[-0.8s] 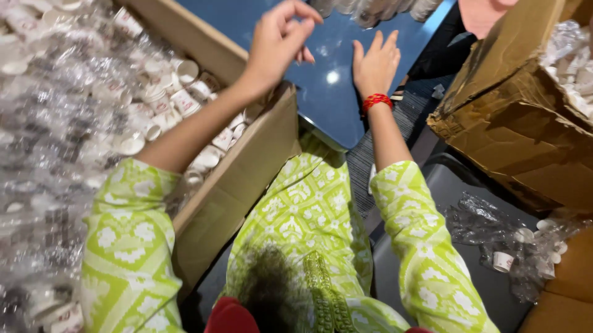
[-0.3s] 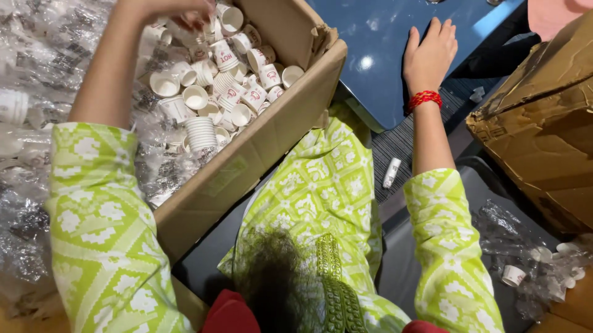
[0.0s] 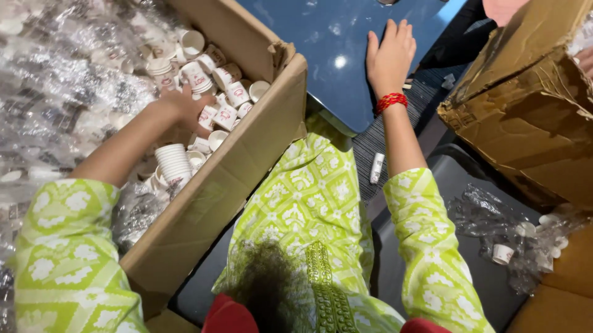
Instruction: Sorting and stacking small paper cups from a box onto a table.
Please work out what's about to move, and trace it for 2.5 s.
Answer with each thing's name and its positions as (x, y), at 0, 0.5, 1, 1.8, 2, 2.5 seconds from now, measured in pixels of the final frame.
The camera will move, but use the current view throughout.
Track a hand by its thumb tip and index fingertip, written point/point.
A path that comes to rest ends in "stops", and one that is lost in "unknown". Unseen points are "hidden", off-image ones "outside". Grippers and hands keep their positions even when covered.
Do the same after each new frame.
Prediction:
stack of white paper cups with red print: hidden hidden hidden outside (312, 86) (326, 121)
short stack of white paper cups: hidden hidden hidden outside (343, 98) (398, 157)
left hand: (206, 140)/(212, 96) (187, 96)/(197, 76) (198, 109)/(201, 105) outside (307, 76)/(311, 73) (317, 120)/(322, 114)
right hand: (373, 33)/(393, 21) (373, 38)/(393, 22) (374, 38)/(395, 23) (353, 124)/(371, 95) (323, 143)/(374, 78) (353, 152)/(392, 117)

